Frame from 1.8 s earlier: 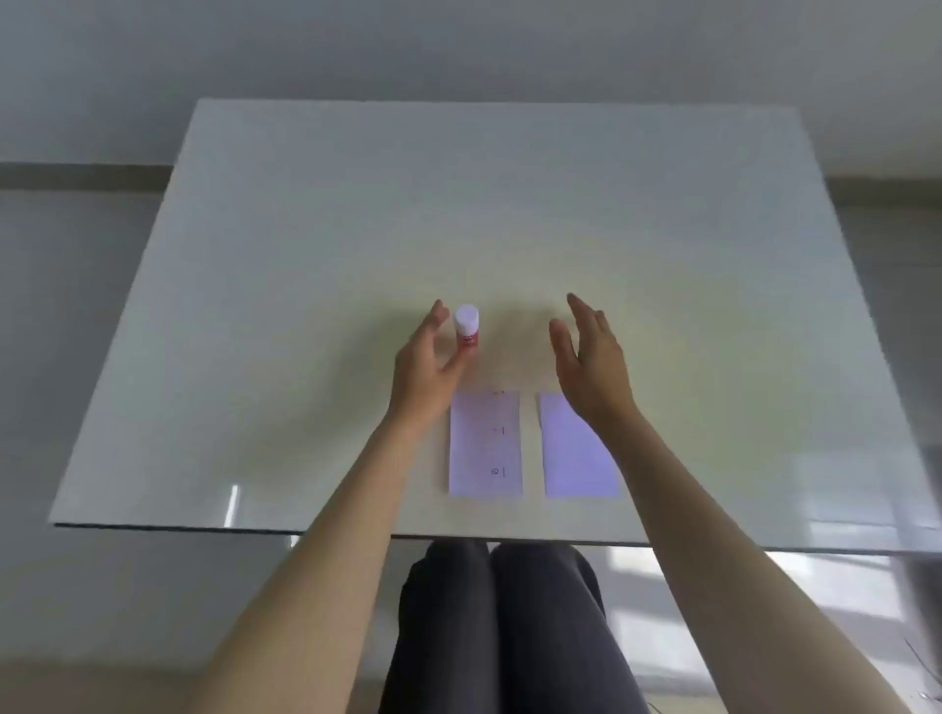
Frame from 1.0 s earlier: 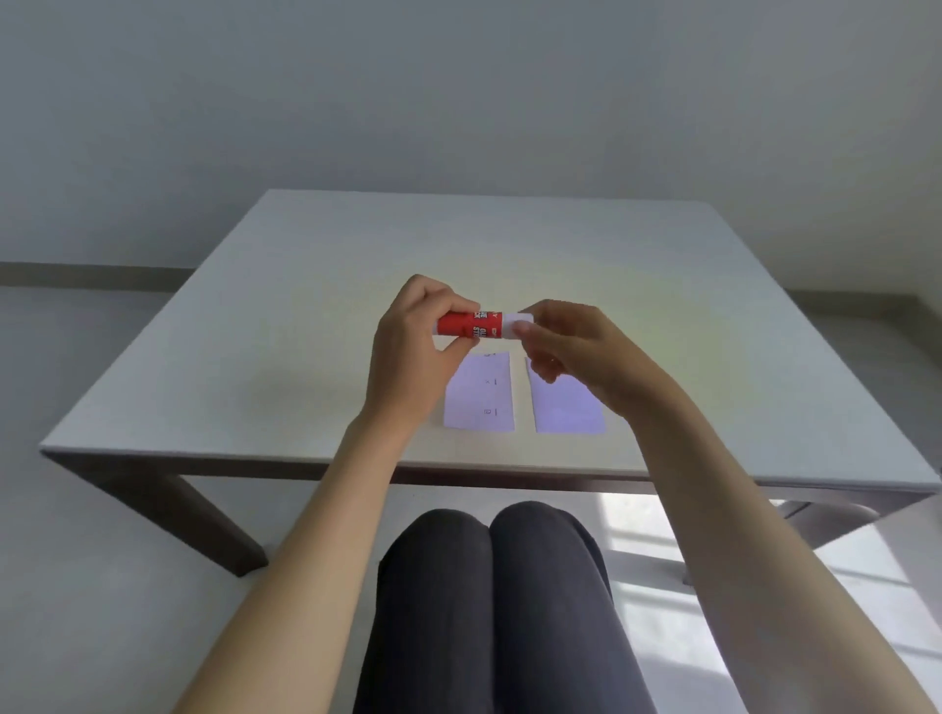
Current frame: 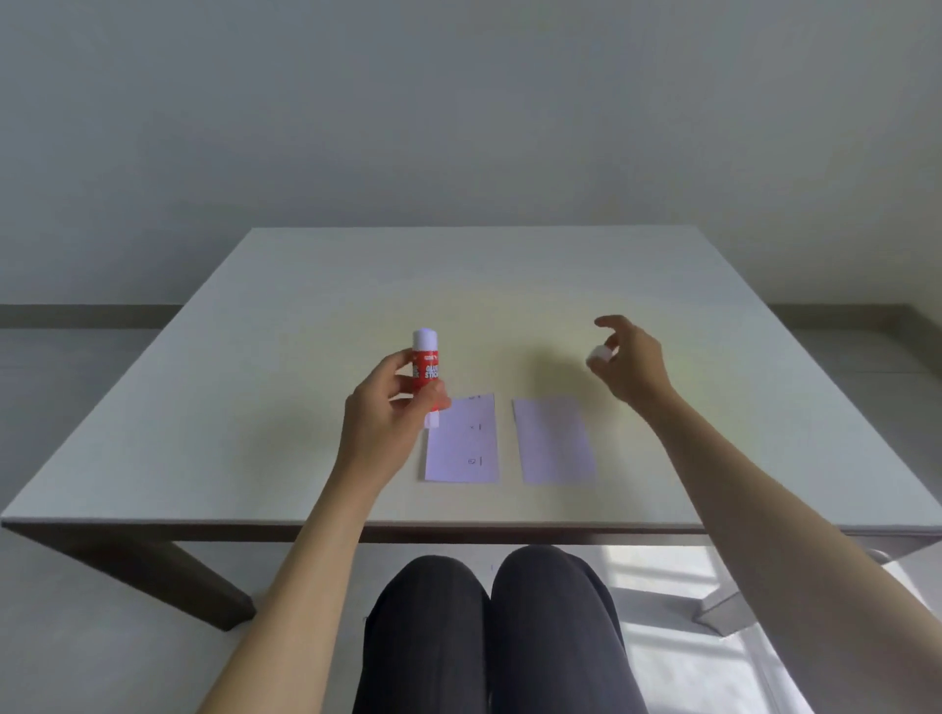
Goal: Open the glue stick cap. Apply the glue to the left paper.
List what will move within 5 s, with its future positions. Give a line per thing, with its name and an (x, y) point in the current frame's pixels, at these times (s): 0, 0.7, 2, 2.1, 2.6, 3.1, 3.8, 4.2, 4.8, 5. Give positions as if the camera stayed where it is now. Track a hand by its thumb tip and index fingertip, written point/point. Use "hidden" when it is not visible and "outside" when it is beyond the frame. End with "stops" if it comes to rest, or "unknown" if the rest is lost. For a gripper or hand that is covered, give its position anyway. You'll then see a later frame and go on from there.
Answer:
red and white glue stick: (427, 377) (440, 342) (462, 361) (463, 363) (532, 369) (480, 405) (476, 434) (489, 448) (532, 423) (508, 471)
left hand: (437, 377)/(433, 361) (455, 329)/(433, 340) (462, 352)/(474, 343) (463, 354)/(476, 345) (430, 422)/(427, 368) (449, 458)/(446, 392) (450, 469)/(445, 396) stops
right hand: (603, 354)/(597, 327) (471, 365)/(460, 375) (496, 372)/(472, 407) (493, 379)/(474, 408) (527, 355)/(515, 362) (479, 406)/(473, 394) (473, 432)/(458, 422) (483, 447)/(467, 439) (529, 419)/(515, 404) (500, 472)/(480, 454)

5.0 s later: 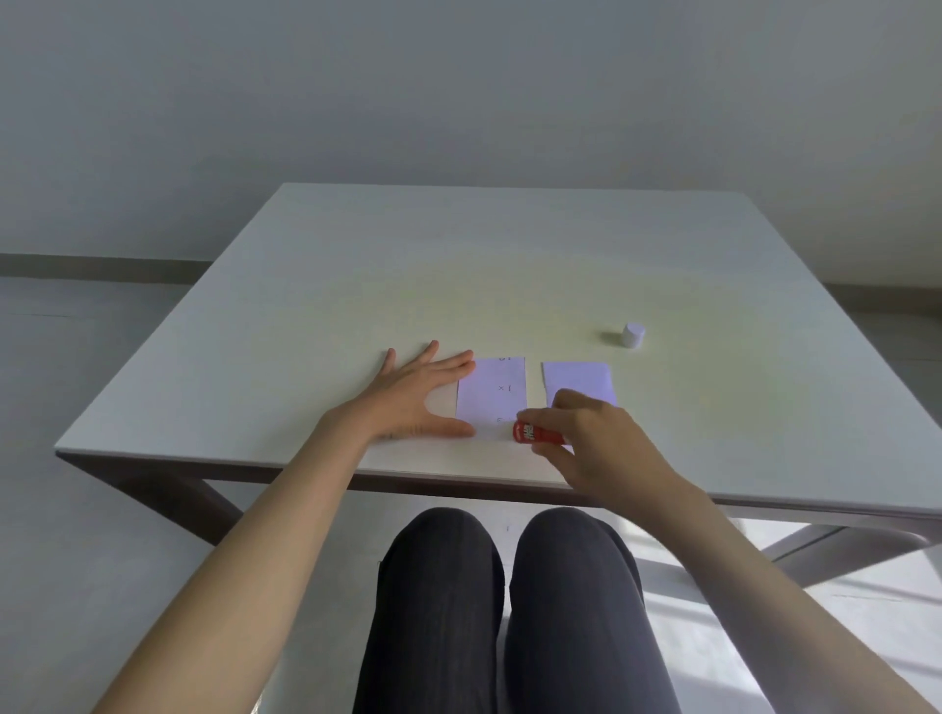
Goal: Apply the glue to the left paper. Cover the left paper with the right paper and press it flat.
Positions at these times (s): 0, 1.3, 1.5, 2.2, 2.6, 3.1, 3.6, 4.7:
red and white glue stick: (537, 433) (532, 386) (519, 381) (475, 310) (440, 292) (441, 302) stops
lavender paper with small markings: (492, 399) (492, 399) (492, 399) (492, 399) (492, 399) (467, 422) (549, 319) (583, 397)
left hand: (477, 429)/(475, 357) (476, 431)/(473, 354) (471, 410)/(470, 344) (475, 309)/(477, 296) (445, 284)/(442, 286) (447, 295)/(448, 309) (442, 316)/(461, 327) (554, 391)/(509, 335)
right hand: (530, 433)/(510, 415) (528, 386)/(527, 361) (525, 375)/(502, 373) (499, 382)/(495, 371) (437, 486)/(460, 449) (505, 523)/(476, 509) (610, 342)/(595, 356) (622, 412)/(625, 427)

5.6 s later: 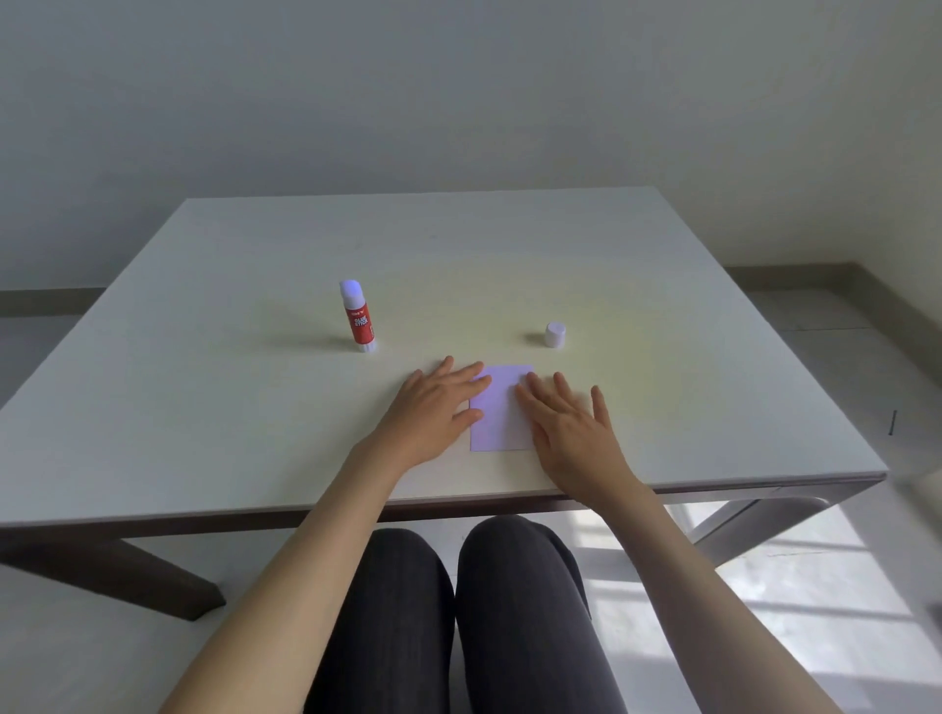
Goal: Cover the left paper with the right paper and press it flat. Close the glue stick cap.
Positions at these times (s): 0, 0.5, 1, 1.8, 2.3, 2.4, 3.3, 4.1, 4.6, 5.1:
lavender paper with small markings: (503, 408) (462, 409) stops
left hand: (478, 406)/(491, 369) (443, 434)/(445, 370) (447, 436)/(444, 365) (448, 435)/(444, 364) (449, 437)/(445, 366) (447, 437)/(444, 365) (448, 438)/(444, 366) (446, 437)/(442, 364) (394, 361)/(396, 318) (362, 312)/(363, 337)
right hand: (536, 416)/(517, 379) (490, 420)/(480, 375) (435, 455)/(432, 394) (447, 428)/(454, 369) (433, 445)/(446, 380) (432, 472)/(431, 400) (463, 424)/(467, 367) (451, 446)/(452, 382) (504, 385)/(517, 330) (568, 394)/(555, 400)

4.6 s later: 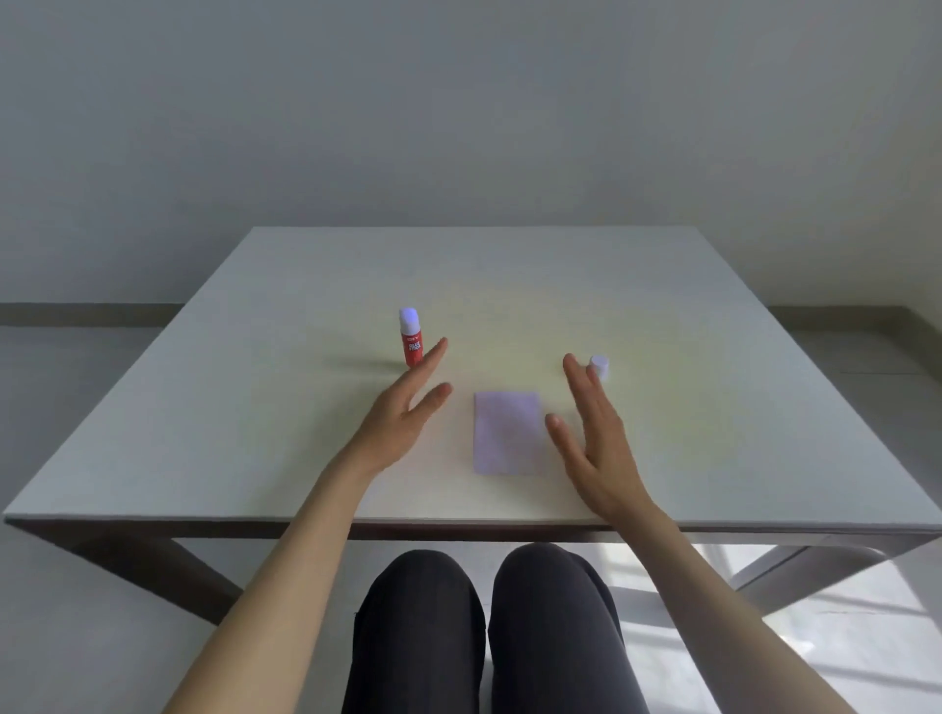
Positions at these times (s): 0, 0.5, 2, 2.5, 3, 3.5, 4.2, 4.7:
red and white glue stick: (412, 339) (413, 341) (483, 359) (476, 365) (467, 375) (478, 383) (472, 388) (431, 337)
white glue stick cap: (599, 368) (599, 368) (599, 368) (584, 365) (569, 363) (513, 366) (505, 378) (427, 307)
left hand: (447, 383)/(450, 343) (417, 336)/(416, 359) (481, 340)/(486, 346) (492, 352)/(485, 352) (495, 382)/(478, 368) (507, 390)/(492, 365) (497, 397)/(488, 370) (456, 326)/(428, 328)
right hand: (552, 411)/(565, 359) (613, 424)/(601, 429) (522, 369)/(481, 405) (517, 394)/(569, 337) (562, 365)/(565, 347) (515, 378)/(509, 345) (498, 376)/(506, 374) (576, 368)/(557, 425)

